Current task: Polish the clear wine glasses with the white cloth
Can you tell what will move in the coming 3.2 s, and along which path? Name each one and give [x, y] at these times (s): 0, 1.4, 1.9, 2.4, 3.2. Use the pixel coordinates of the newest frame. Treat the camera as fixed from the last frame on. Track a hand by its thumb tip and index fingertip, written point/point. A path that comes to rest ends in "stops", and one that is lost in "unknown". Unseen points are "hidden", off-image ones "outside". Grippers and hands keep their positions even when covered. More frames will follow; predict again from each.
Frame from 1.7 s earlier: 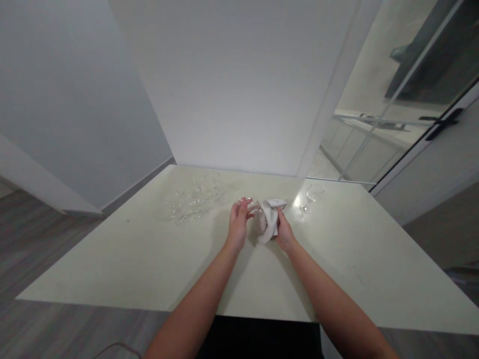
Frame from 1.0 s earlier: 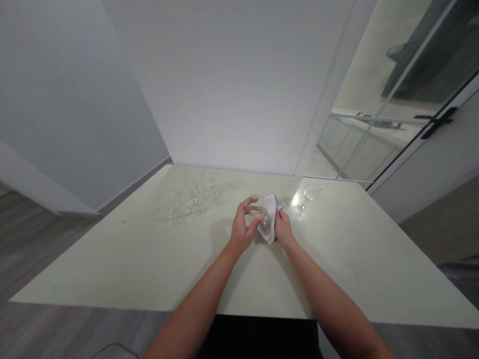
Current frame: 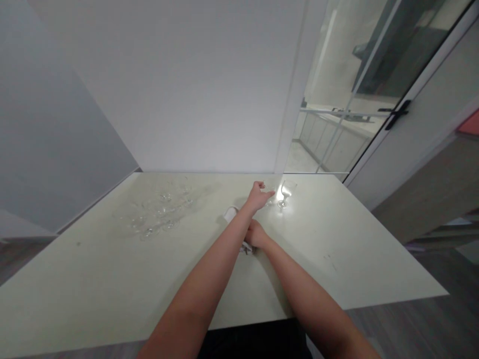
white cloth: [238, 225] [236, 222] [250, 212] [260, 214] [249, 230]
left hand: [274, 192]/[264, 184] [280, 192]/[269, 185] [251, 203]/[243, 191] [258, 230]/[267, 224] [248, 242]/[253, 238]
right hand: [239, 230]/[233, 228] [238, 230]/[232, 225] [253, 209]/[245, 207] [248, 220]/[243, 217] unknown

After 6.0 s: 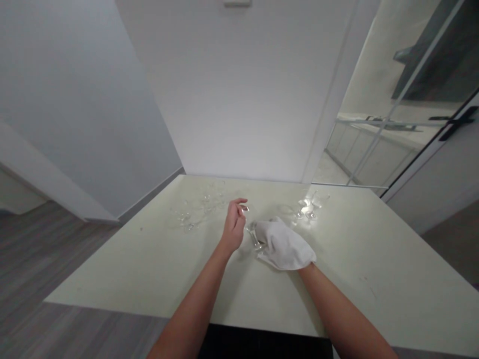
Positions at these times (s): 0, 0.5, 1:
clear wine glass: [249, 224] [264, 232] [273, 222]
left hand: [244, 216]/[244, 216] [265, 223]/[268, 214] [269, 228]/[266, 215]

